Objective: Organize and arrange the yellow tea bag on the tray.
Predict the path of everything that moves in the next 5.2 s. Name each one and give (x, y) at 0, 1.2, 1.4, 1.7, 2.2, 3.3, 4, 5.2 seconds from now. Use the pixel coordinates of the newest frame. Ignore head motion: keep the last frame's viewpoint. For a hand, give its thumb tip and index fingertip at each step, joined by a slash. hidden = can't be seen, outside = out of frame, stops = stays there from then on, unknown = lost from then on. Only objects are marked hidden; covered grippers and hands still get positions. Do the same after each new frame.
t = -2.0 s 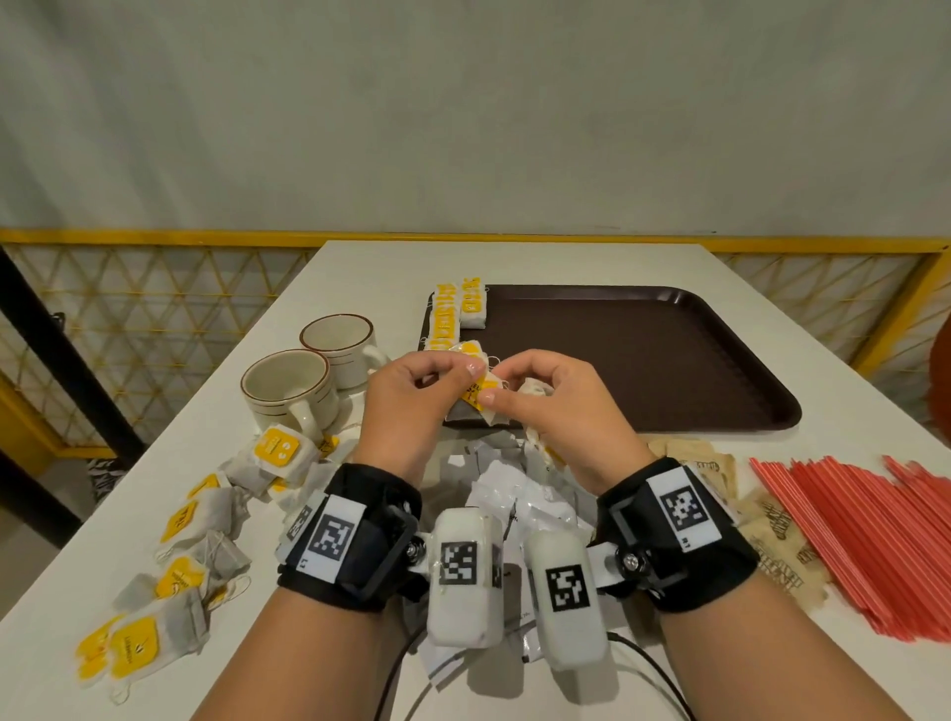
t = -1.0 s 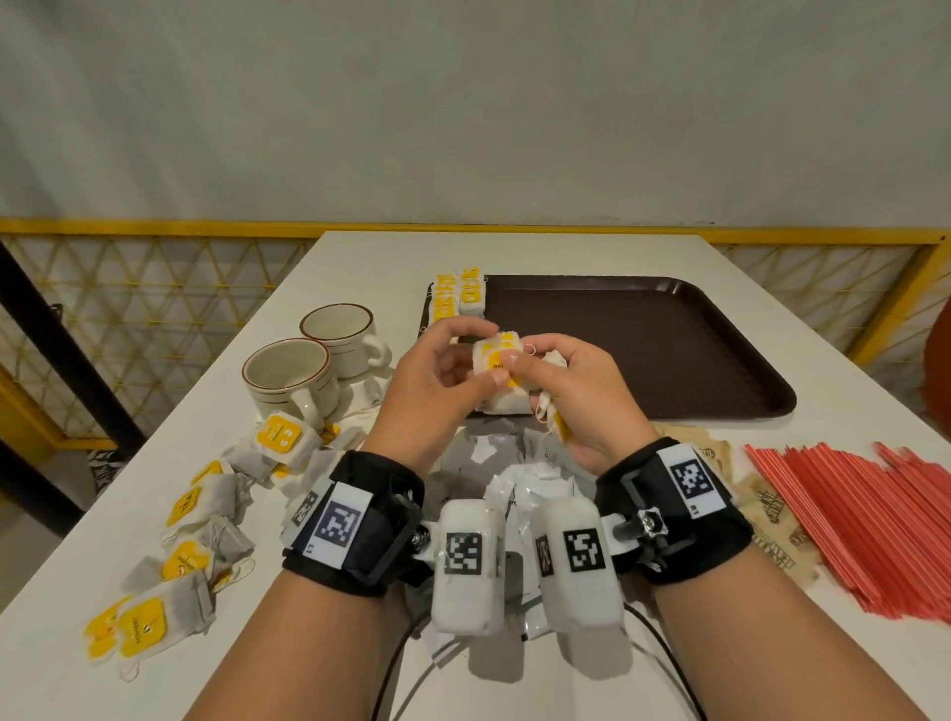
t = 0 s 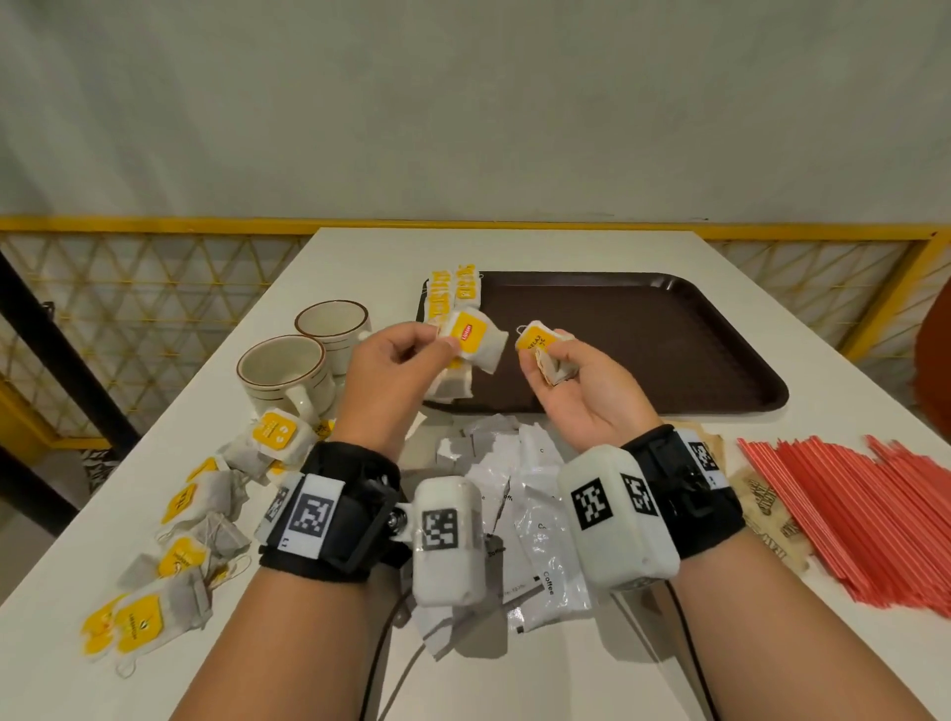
tea bag with yellow printed tag: (475, 337) (489, 351) (460, 339) (472, 349) (468, 356) (462, 364) (465, 381) (460, 386)
tea bag with yellow and red tag: (544, 351) (529, 382) (528, 370) (537, 325) (510, 370) (490, 373) (502, 379) (504, 377)
tea bag with yellow tag: (450, 382) (464, 389) (439, 381) (445, 388) (448, 393) (456, 398) (458, 405) hidden
left hand: (455, 341)/(458, 347) (472, 339)/(474, 349) (438, 330)/(441, 336) (449, 337)/(453, 343) (461, 343)/(460, 356) (472, 347)/(474, 357) (476, 354)/(485, 358) (468, 347)/(487, 346)
right hand: (543, 342)/(545, 329) (508, 337)/(497, 338) (521, 377)/(517, 324) (519, 342)/(527, 322) (507, 359)/(508, 319) (500, 363)/(505, 359) (502, 369)/(502, 351) (502, 366)/(493, 343)

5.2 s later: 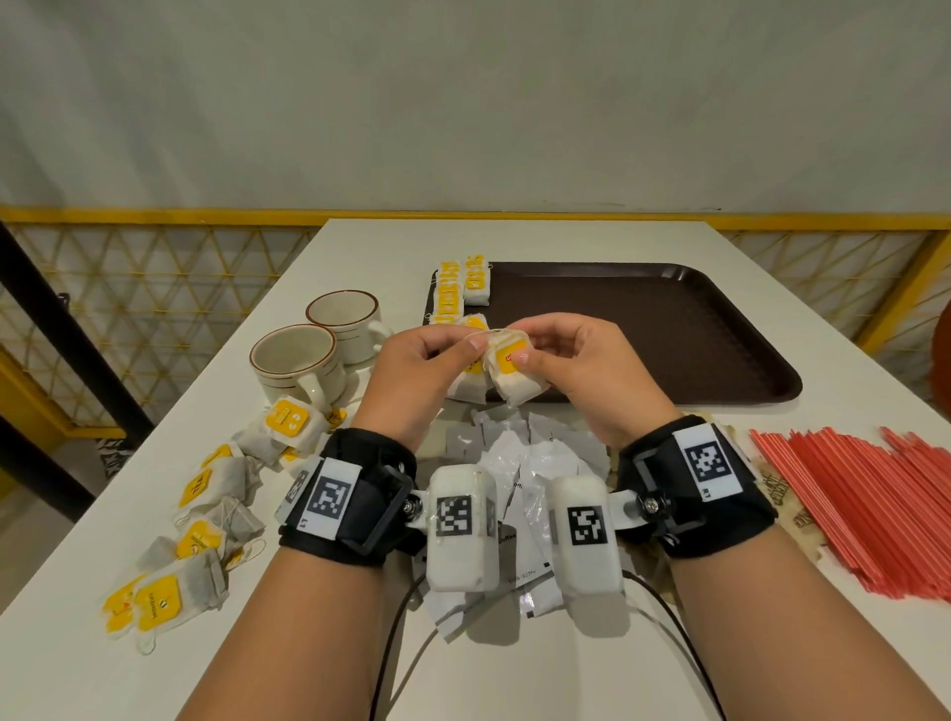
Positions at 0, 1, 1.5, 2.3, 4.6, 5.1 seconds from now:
tea bag with yellow printed tag: (471, 375) (483, 291) (487, 321) stops
tea bag with yellow and red tag: (514, 367) (486, 325) (494, 348) stops
tea bag with yellow tag: hidden (485, 278) (482, 293) stops
left hand: (479, 337)/(498, 335) (478, 286)/(480, 276) (471, 288)/(475, 283) (466, 294)/(467, 287) (468, 274)/(451, 274) unknown
right hand: (513, 355)/(504, 332) (484, 312)/(488, 311) (511, 290)/(506, 276) (489, 305)/(489, 302) (492, 316)/(489, 307) (499, 312)/(491, 305)

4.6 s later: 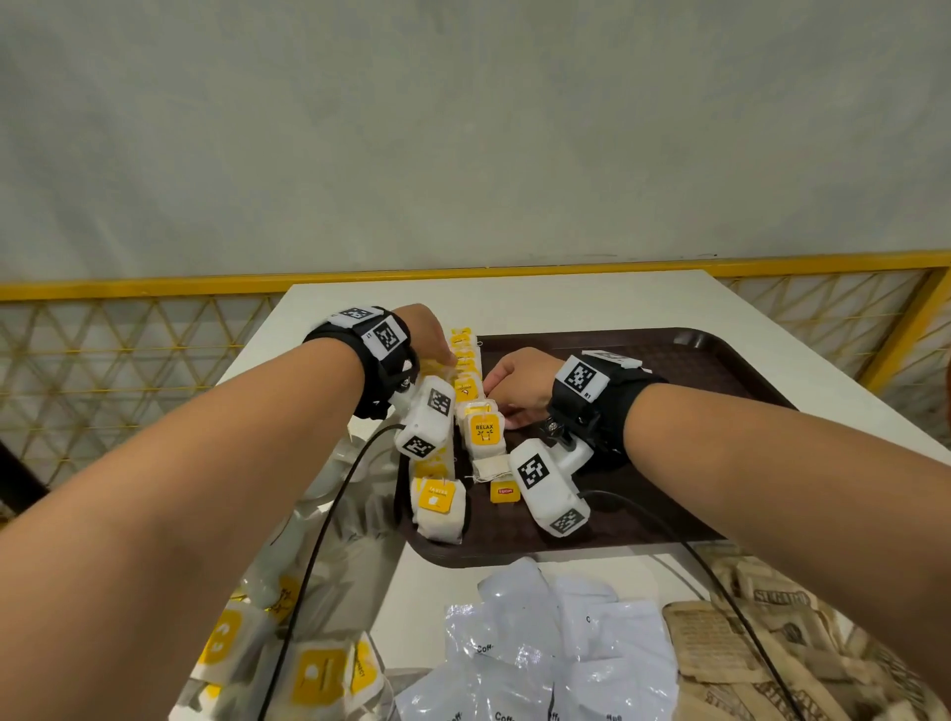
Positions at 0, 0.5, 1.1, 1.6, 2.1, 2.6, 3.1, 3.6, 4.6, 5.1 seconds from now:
tea bag with yellow and red tag: (495, 473) (495, 473) (495, 473) (495, 473) (495, 473) (495, 473) (495, 473) (495, 473) (477, 445) (472, 444)
right hand: (488, 413)/(483, 404) (495, 405)/(484, 395) (484, 358)/(485, 372) (491, 410)/(493, 402) (483, 381)/(492, 398) (485, 411)/(484, 394) (488, 437)/(490, 419) (529, 478)/(496, 454) (499, 444)/(499, 447) (499, 429)/(486, 419)

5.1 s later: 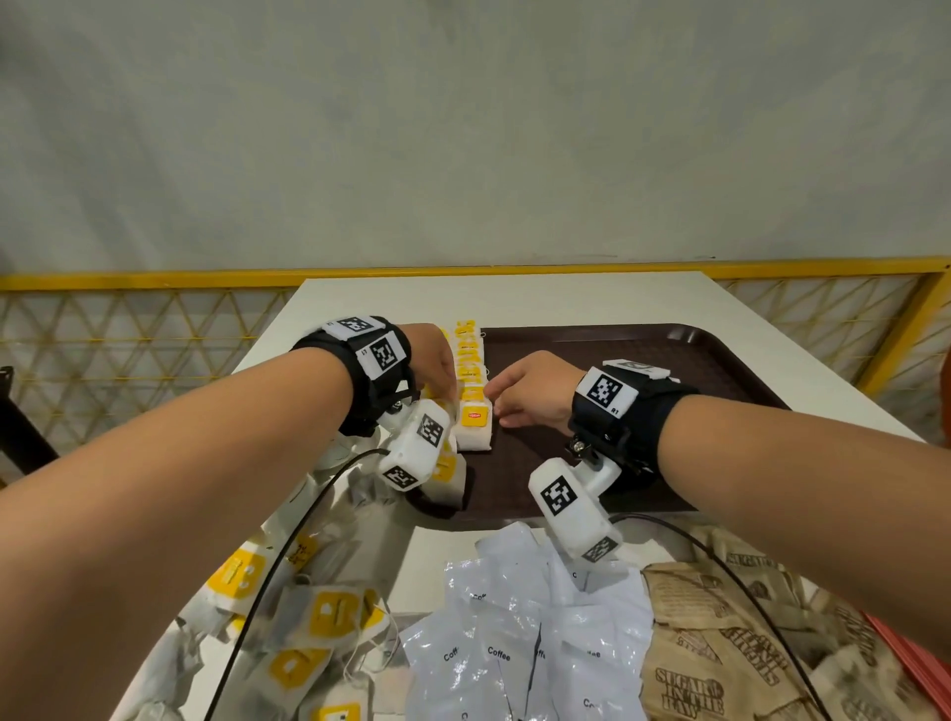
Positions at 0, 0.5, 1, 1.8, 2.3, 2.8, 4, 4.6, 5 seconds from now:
left hand: (454, 393)/(447, 389) (453, 392)/(443, 390) (461, 386)/(449, 385) (436, 351)/(438, 356) (447, 369)/(453, 363) (448, 378)/(447, 373) (465, 400)/(446, 395) (427, 365)/(441, 364) (424, 433)/(436, 443)
right hand: (499, 411)/(487, 400) (487, 425)/(489, 413) (496, 415)/(489, 405) (484, 419)/(492, 413) (486, 398)/(485, 388) (499, 397)/(491, 390) (472, 453)/(492, 435) (488, 406)/(482, 385) (473, 478)/(458, 477)

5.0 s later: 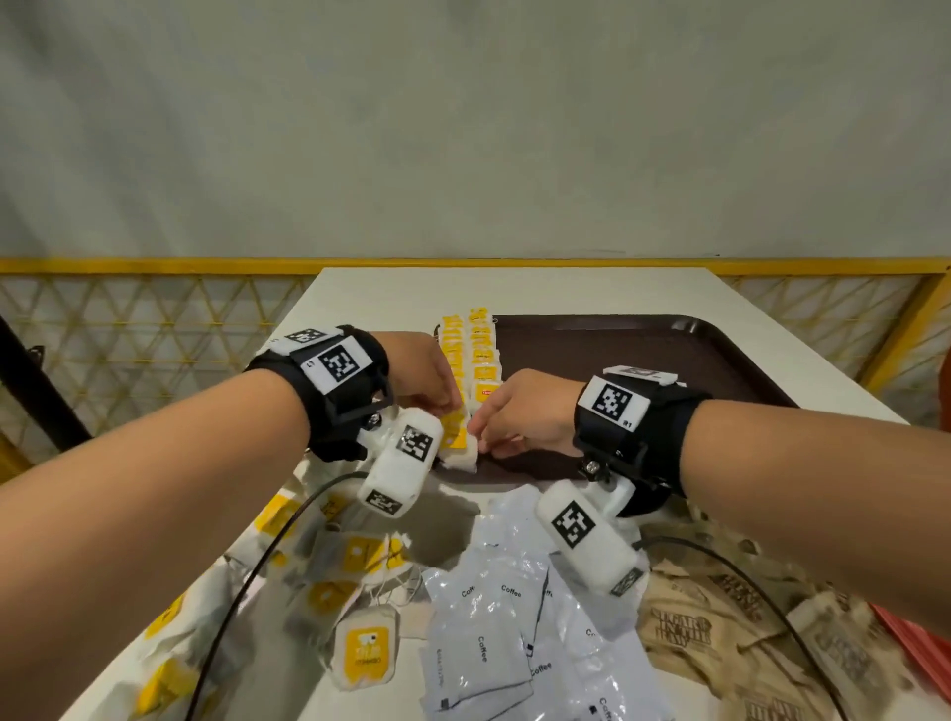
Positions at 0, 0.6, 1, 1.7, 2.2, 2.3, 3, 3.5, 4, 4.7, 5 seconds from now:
tea bag with yellow smiley tag: (366, 650) (355, 604) (382, 518) (492, 458) (559, 470) (558, 468) (563, 462) (547, 483) (546, 458) (554, 448) (551, 447)
tea bag with yellow tag: (371, 555) (341, 565) (385, 510) (457, 420) (491, 400) (492, 400) (498, 400) (527, 424) (488, 405) (477, 391) (463, 385)
tea bag with loose yellow tag: hidden hidden hidden hidden (480, 481) (484, 487) (510, 571) (514, 489) (489, 472) (490, 458) (493, 460)
left hand: (444, 402)/(454, 412) (296, 623)/(308, 601) (355, 589)/(322, 572) (458, 437)/(474, 436) (482, 427)/(493, 429) (489, 438)/(493, 432) (493, 464)/(500, 434) (534, 479)/(528, 473) (486, 452)/(495, 443) (480, 445)/(482, 430) (479, 444)/(479, 420)
right hand: (489, 443)/(475, 442) (368, 644)/(330, 560) (382, 545)/(366, 513) (452, 437)/(427, 434) (541, 432)/(525, 429) (550, 448)/(525, 430) (565, 472)/(549, 436) (534, 451)/(496, 437) (557, 443)/(542, 435) (563, 452)/(551, 425) (561, 453)/(568, 420)

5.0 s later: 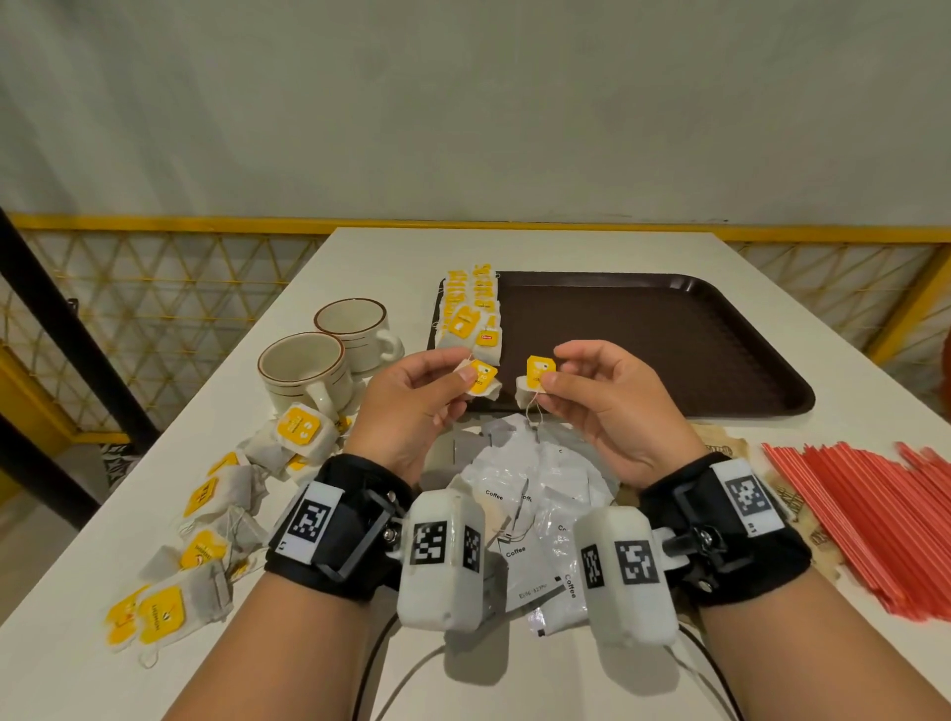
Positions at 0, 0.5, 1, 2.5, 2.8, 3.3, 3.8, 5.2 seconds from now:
tea bag with yellow smiley tag: (536, 379) (528, 393) (509, 417) (524, 351) (525, 357) (498, 375) stops
tea bag with yellow tag: (461, 327) (469, 323) (517, 340) (491, 360) (491, 349) (488, 343) (494, 354) (490, 351)
tea bag with loose yellow tag: (480, 379) (469, 391) (472, 508) stops
left hand: (470, 371)/(471, 351) (468, 387)/(475, 353) (508, 402)/(510, 373) (500, 334)/(509, 332) (480, 331)/(486, 333) (479, 333)/(482, 333) (484, 340)/(486, 341) (484, 342)/(470, 339)
right hand: (543, 378)/(550, 349) (531, 395)/(532, 333) (511, 414)/(510, 348) (520, 340)/(519, 331) (518, 347)/(523, 340) (501, 372)/(498, 356) (516, 371)/(523, 352) (506, 374)/(517, 358)

